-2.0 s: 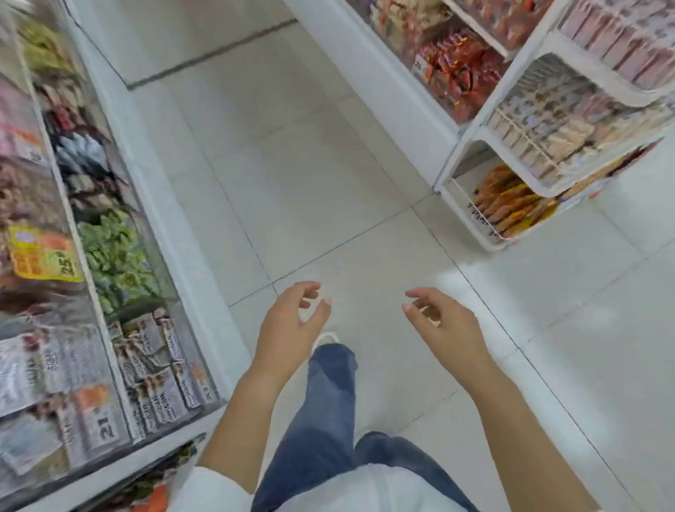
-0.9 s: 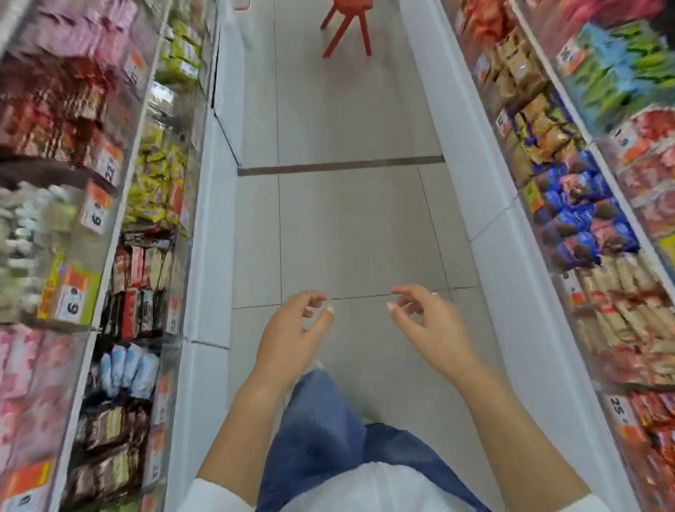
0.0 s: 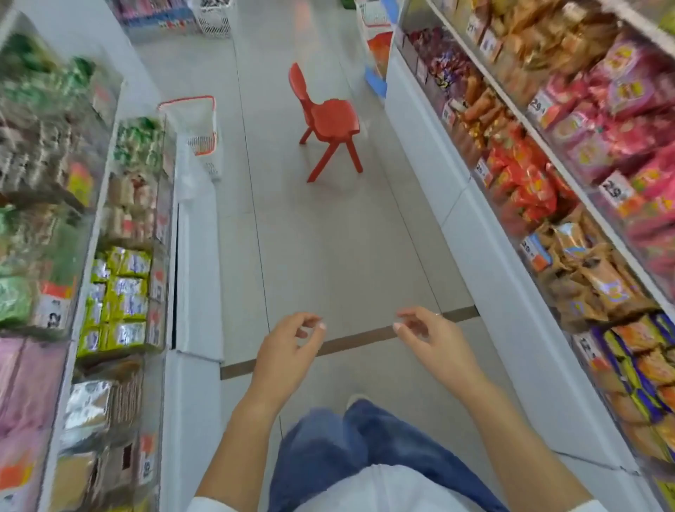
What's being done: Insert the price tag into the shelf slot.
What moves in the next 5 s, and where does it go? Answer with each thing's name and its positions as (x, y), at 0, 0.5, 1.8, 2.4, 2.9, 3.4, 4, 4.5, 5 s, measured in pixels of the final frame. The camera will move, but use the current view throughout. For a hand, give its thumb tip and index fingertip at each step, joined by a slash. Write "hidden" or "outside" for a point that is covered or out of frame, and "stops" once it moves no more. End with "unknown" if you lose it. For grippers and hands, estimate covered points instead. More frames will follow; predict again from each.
24.8 price tag: hidden hidden hidden hidden (415, 63) (415, 63) (424, 79) (423, 78) (412, 80)
left hand: (322, 325)/(325, 320) (302, 105)/(304, 106) outside (404, 39)/(404, 42) (404, 42)/(402, 38) (396, 43)/(393, 42) (422, 68)/(429, 64) (424, 67)/(430, 65) (408, 75)/(411, 69)
right hand: (395, 325)/(393, 316) (348, 109)/(347, 108) outside/(425, 0) (409, 53)/(411, 54) (409, 45)/(412, 48) (401, 51)/(403, 54) (427, 82)/(434, 83) (428, 79)/(433, 84) (419, 81)/(421, 85)

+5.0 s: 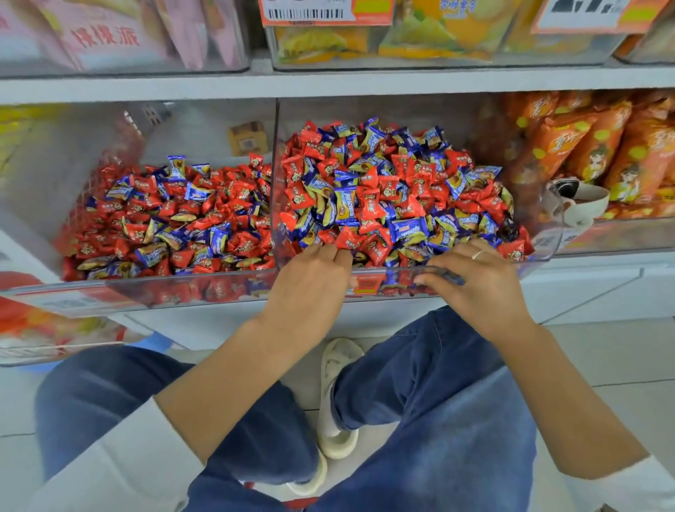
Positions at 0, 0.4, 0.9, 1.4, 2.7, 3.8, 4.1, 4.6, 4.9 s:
19.8 price tag: (74, 302) (74, 302) (74, 302) (74, 302) (130, 301) (124, 294) stops
24.8 price tag: (364, 284) (354, 291) hidden hidden (321, 295) stops
red-wrapped candy: hidden hidden hidden (118, 234) (96, 286) (150, 229) hidden hidden hidden
blue-and-gold wrapped candy: hidden hidden hidden hidden hidden hidden hidden (134, 230) (230, 236)
left hand: (343, 292)/(333, 275) (335, 285)/(333, 260) (78, 246)/(92, 241) (106, 231)/(113, 218) (83, 309)/(91, 309) (11, 267)/(26, 260) (98, 231)/(113, 229) (119, 228)/(125, 227) (180, 228)/(189, 235)
right hand: (419, 268)/(430, 266) (397, 261)/(399, 256) (174, 250)/(182, 242) (122, 242)/(132, 240) (115, 281)/(103, 277) (161, 229)/(153, 224) (155, 234)/(152, 224) (121, 235)/(121, 207) (247, 237)/(243, 227)

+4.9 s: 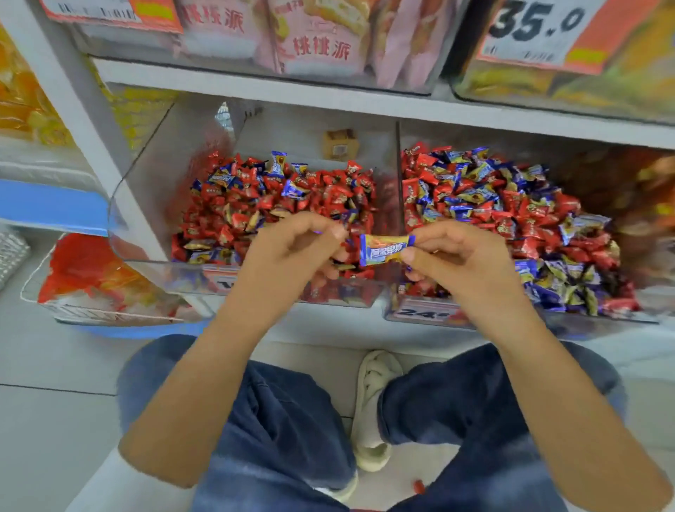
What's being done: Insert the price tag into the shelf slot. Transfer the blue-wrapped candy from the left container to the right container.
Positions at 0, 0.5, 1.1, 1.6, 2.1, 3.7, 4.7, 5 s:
24.8 price tag: (430, 312) (443, 317) (450, 331) (443, 318) hidden hidden hidden hidden
blue-and-gold wrapped candy: (385, 249) (503, 324) (486, 324) hidden hidden hidden hidden hidden
small bunch of blue-wrapped candies: hidden hidden hidden hidden hidden (299, 240) (275, 258) (306, 225)
left hand: (338, 234)/(346, 241) (424, 313)/(420, 324) (423, 336)/(428, 349) (283, 237)/(293, 235) (249, 231)/(261, 215) (285, 236)/(287, 230) unknown
right hand: (400, 253)/(403, 244) (515, 331)/(520, 332) (500, 329)/(506, 332) (416, 213)/(406, 205) (316, 243)/(311, 226) (287, 249)/(299, 245) (263, 275)/(251, 252) (289, 235)/(305, 229)

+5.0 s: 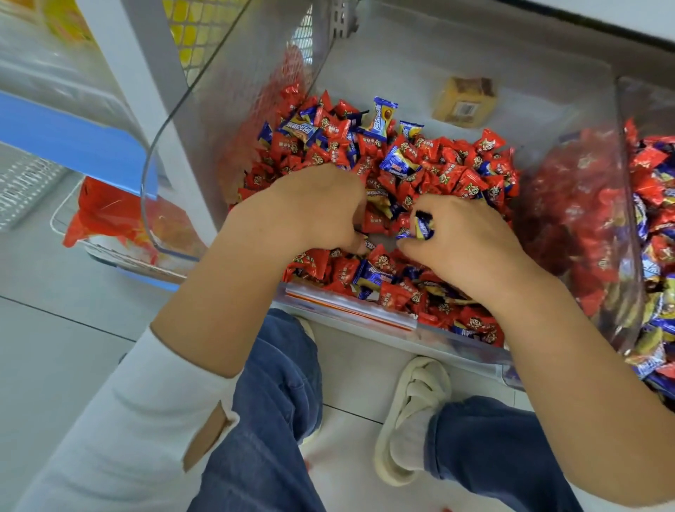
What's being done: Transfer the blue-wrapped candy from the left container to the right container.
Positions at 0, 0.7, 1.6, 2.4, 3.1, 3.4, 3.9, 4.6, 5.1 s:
small bunch of blue-wrapped candies: hidden (323, 191) (674, 204) hidden hidden hidden hidden hidden hidden
small bunch of blue-wrapped candies: (419, 226) (360, 240) outside hidden hidden hidden hidden hidden hidden
left hand: (370, 253)/(354, 225) (319, 188)/(320, 173) (654, 201)/outside (566, 176)/(602, 178) (347, 216)/(341, 176) (323, 192)/(326, 162) (413, 253)/(395, 226) (403, 266)/(396, 257) (423, 205)/(378, 217)
right hand: (390, 236)/(416, 232) (357, 248)/(345, 217) outside outside (422, 193)/(482, 175) (364, 257)/(351, 210) (398, 239)/(396, 201) (427, 291)/(440, 276) (442, 256)/(471, 268)

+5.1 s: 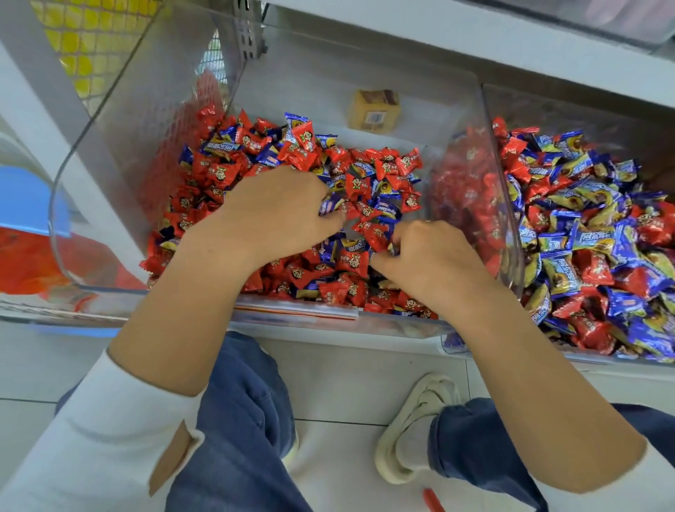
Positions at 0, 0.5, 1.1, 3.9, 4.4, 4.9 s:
handful of blue-wrapped candies: (332, 203) (335, 217) (338, 232) hidden hidden hidden
left hand: (347, 206)/(309, 223) (338, 252)/(344, 225) (327, 230)/(345, 231) (288, 204)/(278, 183) (251, 191)/(220, 150) (254, 202)/(249, 181)
right hand: (373, 250)/(399, 256) (370, 266)/(357, 219) (355, 256)/(346, 228) (349, 228)/(356, 191) (235, 144)/(236, 118) (325, 227)/(292, 223)

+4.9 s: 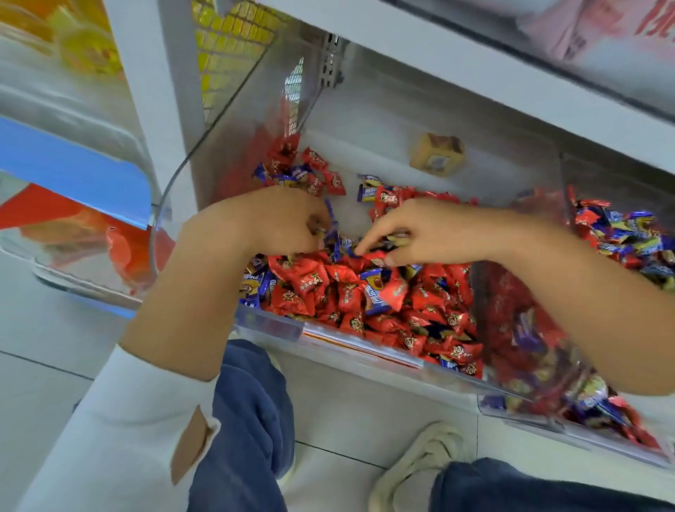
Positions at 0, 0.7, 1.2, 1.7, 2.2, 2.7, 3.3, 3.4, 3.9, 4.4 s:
handful of blue-and-gold candies: hidden hidden hidden (368, 289) (300, 190) (335, 187) (332, 228) (331, 228) (357, 173) outside
handful of blue-and-gold candies: hidden hidden hidden hidden (380, 280) (376, 220) (399, 210) (404, 208) (430, 197) outside
left hand: (320, 226)/(316, 204) (388, 278)/(394, 252) unknown
right hand: (383, 262)/(350, 252) (416, 299)/(419, 238) (440, 301)/(438, 270) (465, 287)/(433, 263) (368, 280)/(369, 268) (391, 217)/(377, 202) (369, 224)/(337, 203) (375, 226)/(344, 212) (433, 194)/(430, 212) outside

